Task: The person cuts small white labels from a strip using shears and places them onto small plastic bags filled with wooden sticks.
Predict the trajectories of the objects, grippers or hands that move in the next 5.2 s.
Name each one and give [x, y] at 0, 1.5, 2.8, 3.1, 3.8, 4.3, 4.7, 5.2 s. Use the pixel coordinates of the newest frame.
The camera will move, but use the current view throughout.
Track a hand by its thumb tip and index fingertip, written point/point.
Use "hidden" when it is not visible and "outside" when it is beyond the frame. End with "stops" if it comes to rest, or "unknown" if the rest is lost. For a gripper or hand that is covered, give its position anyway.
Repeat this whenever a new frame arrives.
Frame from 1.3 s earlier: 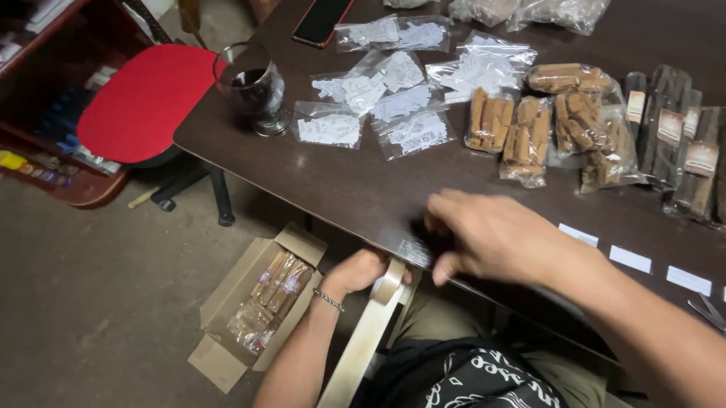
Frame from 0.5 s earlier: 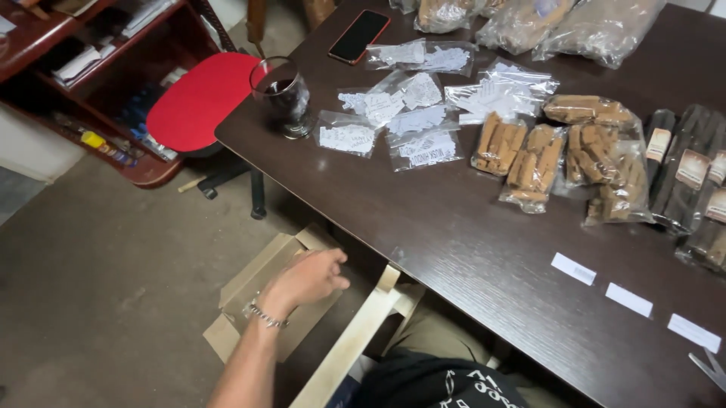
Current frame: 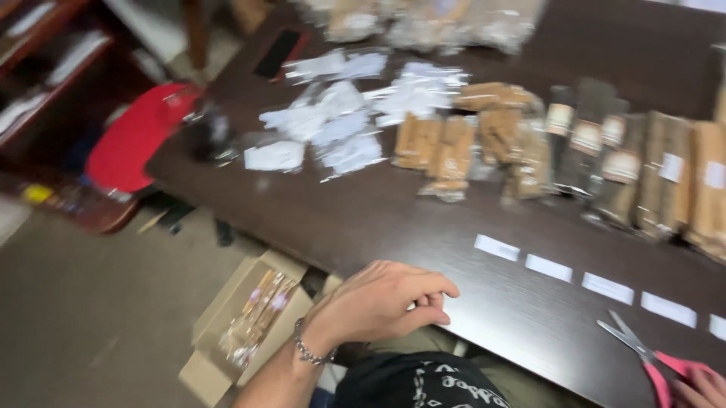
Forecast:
pink-handled scissors: [652, 360] [671, 395] [574, 330] [560, 332] [553, 384] [529, 377] [522, 364] [627, 403]
small white label: [497, 247] hidden [514, 299] [503, 308] [506, 280] [494, 298] [487, 307] [476, 311]
small white label: [549, 267] [549, 267] [553, 297] [537, 299] [542, 293] [545, 314] [536, 321] [533, 318]
small white label: [608, 288] [608, 288] [648, 304] [620, 300] [601, 294] [610, 316] [605, 320] [603, 310]
small white label: [669, 309] [669, 309] [700, 316] [675, 311] [653, 303] [653, 314] [650, 316] [646, 311]
small white label: [718, 328] [718, 328] outside outside [707, 315] [703, 312] stops
left hand: [445, 319]/[444, 303] [510, 252]/[558, 247] [490, 277]/[499, 252] [530, 287]/[537, 293] [522, 293]/[559, 278] [506, 311]/[543, 303] [498, 319]/[537, 313] [484, 324]/[531, 311]
right hand: [666, 393]/[669, 379] [567, 387]/[546, 362] [562, 355]/[535, 299] [554, 361]/[526, 304] outside/[515, 403] outside/[499, 402] [492, 400]/[483, 378] outside/[556, 358]

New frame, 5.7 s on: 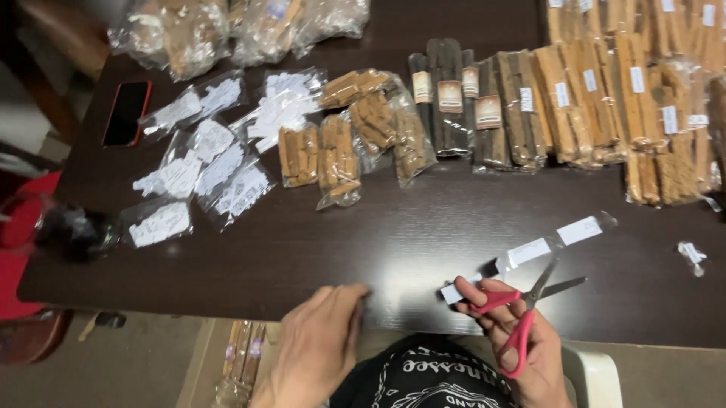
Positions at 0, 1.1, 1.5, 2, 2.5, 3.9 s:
pink-handled scissors: [525, 304] [521, 357] [483, 360] [572, 369] [566, 309] [561, 311]
small white label: [456, 291] [427, 318] [423, 331] [408, 341] hidden [391, 343]
small white label: [490, 270] [476, 269] [478, 296] [474, 293] [479, 308] [477, 336]
small white label: [529, 252] [501, 247] [498, 283] [496, 267] [497, 281] [491, 290]
small white label: [579, 230] [530, 223] [517, 236] [515, 235] [504, 254] [502, 256]
left hand: [350, 325]/[367, 294] [459, 307]/[478, 283] [449, 335]/[487, 308] [439, 349]/[484, 307] [392, 350]/[409, 305] [414, 355]/[388, 339]
right hand: [502, 348]/[485, 283] outside/[488, 367] outside/[472, 388] [552, 403]/[509, 362] [547, 368]/[515, 295] [558, 371]/[514, 305]

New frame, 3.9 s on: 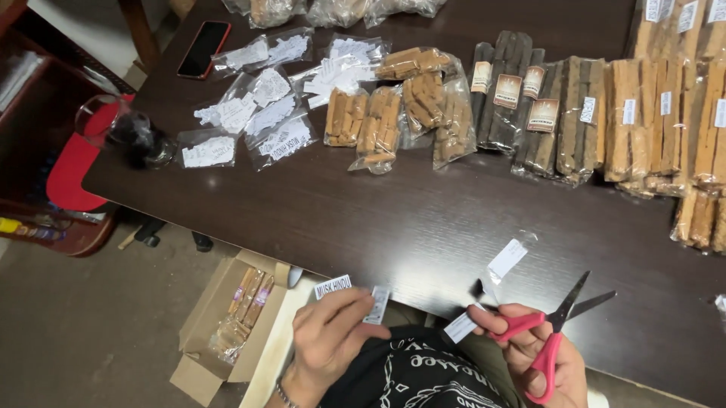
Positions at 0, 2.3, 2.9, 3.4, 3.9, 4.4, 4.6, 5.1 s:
pink-handled scissors: [552, 324] [565, 357] [617, 342] [583, 349] [582, 351] [574, 348] [566, 352] [543, 378]
small white label: [375, 305] hidden hidden hidden hidden hidden hidden [404, 330]
small white label: [461, 326] [411, 366] [430, 311] [433, 320] [433, 330] [435, 322] [433, 333] [433, 333]
small white label: [488, 287] [471, 327] [513, 327] [490, 343] [488, 345] [486, 345] [478, 351] [454, 334]
small white label: [507, 257] [492, 288] [534, 292] [518, 303] [520, 304] [514, 300] [510, 304] [498, 272]
left hand: [394, 323]/[373, 300] [424, 377]/[486, 343] [433, 331]/[424, 342] [426, 316]/[455, 301] [432, 314]/[462, 287] [431, 310]/[466, 283] [441, 316]/[457, 278] [476, 333]/[503, 292]
right hand: [530, 377]/[507, 309] [534, 388]/[516, 330] [574, 367]/[566, 317] [546, 380]/[538, 326] [544, 382]/[533, 330] [539, 381]/[529, 327] [530, 385]/[521, 332] outside/[500, 368]

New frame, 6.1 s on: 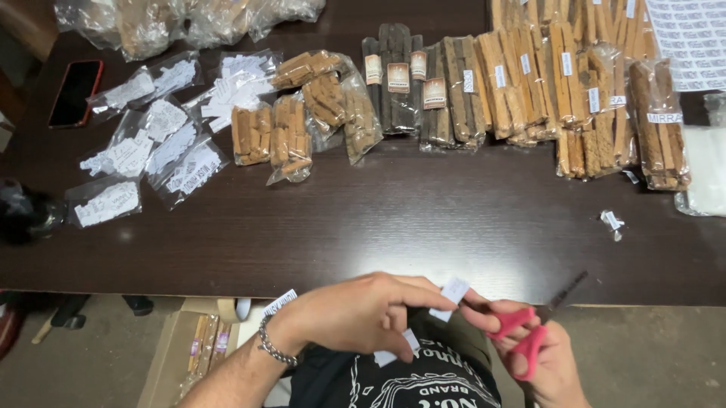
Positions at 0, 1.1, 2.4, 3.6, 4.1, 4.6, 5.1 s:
pink-handled scissors: [538, 320] [575, 313] [466, 347] [461, 341] [627, 286] [576, 314] [573, 323]
small white label: [395, 349] [443, 312] stops
small white label: [449, 298] [492, 311] [425, 295] [428, 305] [416, 297] [495, 293] [489, 299]
left hand: [410, 356]/[457, 313] [466, 359]/[435, 320] [424, 305]/[420, 304] [425, 312]/[409, 310] [425, 311]/[412, 314] [481, 294]/[476, 316] [466, 309]/[477, 326]
right hand: [515, 360]/[483, 306] [540, 352]/[524, 299] [470, 402]/[431, 350] [454, 376]/[447, 345] [588, 309]/[592, 285] [549, 341]/[545, 311] [547, 347]/[547, 317]

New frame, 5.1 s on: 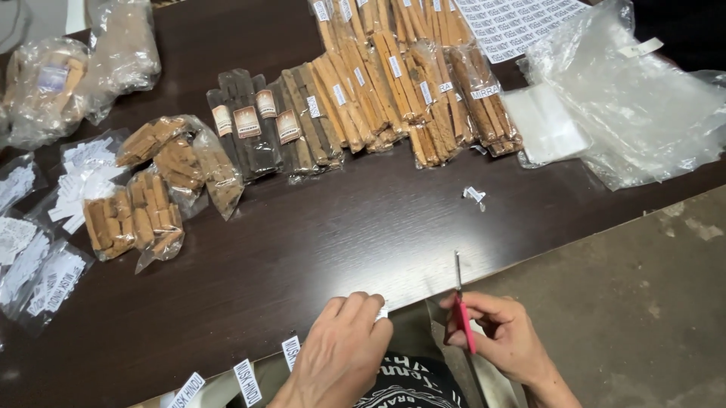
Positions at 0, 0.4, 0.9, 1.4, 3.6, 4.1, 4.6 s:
pink-handled scissors: [462, 304] [441, 327] [484, 344] [459, 348] hidden hidden hidden
left hand: [363, 329]/[375, 343] [437, 311]/[421, 296] [406, 261]/[393, 274] [471, 212]/[449, 230] outside/[291, 374] [86, 308]/[94, 284] [147, 235]/[126, 208]
right hand: [446, 336]/[441, 306] [444, 341]/[431, 316] [470, 377]/[469, 315] [466, 358]/[452, 347] unknown

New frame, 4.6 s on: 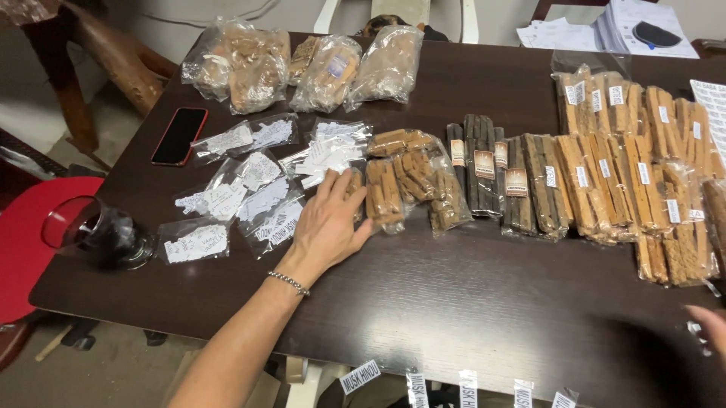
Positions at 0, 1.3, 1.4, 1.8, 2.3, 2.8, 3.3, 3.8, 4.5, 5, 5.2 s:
small bag of wooden sticks: [352, 195] [340, 211] [341, 211] [338, 215] [332, 219] [338, 226] [333, 235] [387, 256] [416, 263] stops
small white label: [360, 376] [360, 376] [360, 376] [360, 376] [360, 376] [360, 376] [360, 376] [360, 376] [363, 372] [428, 369] [445, 289]
left hand: [375, 218]/[363, 188] [332, 178]/[332, 175] [328, 193]/[329, 191] [328, 209]/[334, 209] [330, 244]/[329, 230] [337, 214]/[320, 203] [331, 233]/[311, 202] [389, 259]/[376, 208] [341, 398]/[351, 401] [409, 372]/[407, 389] [432, 295]/[432, 307]
right hand: [682, 338]/[689, 305] [336, 270]/[327, 232] [335, 269]/[326, 234] [341, 242]/[342, 238] [335, 248]/[335, 218] [335, 255]/[336, 228] [348, 258]/[349, 232] [395, 250]/[390, 232] [426, 260]/[417, 242] [426, 265]/[417, 250] [426, 267]/[421, 251]

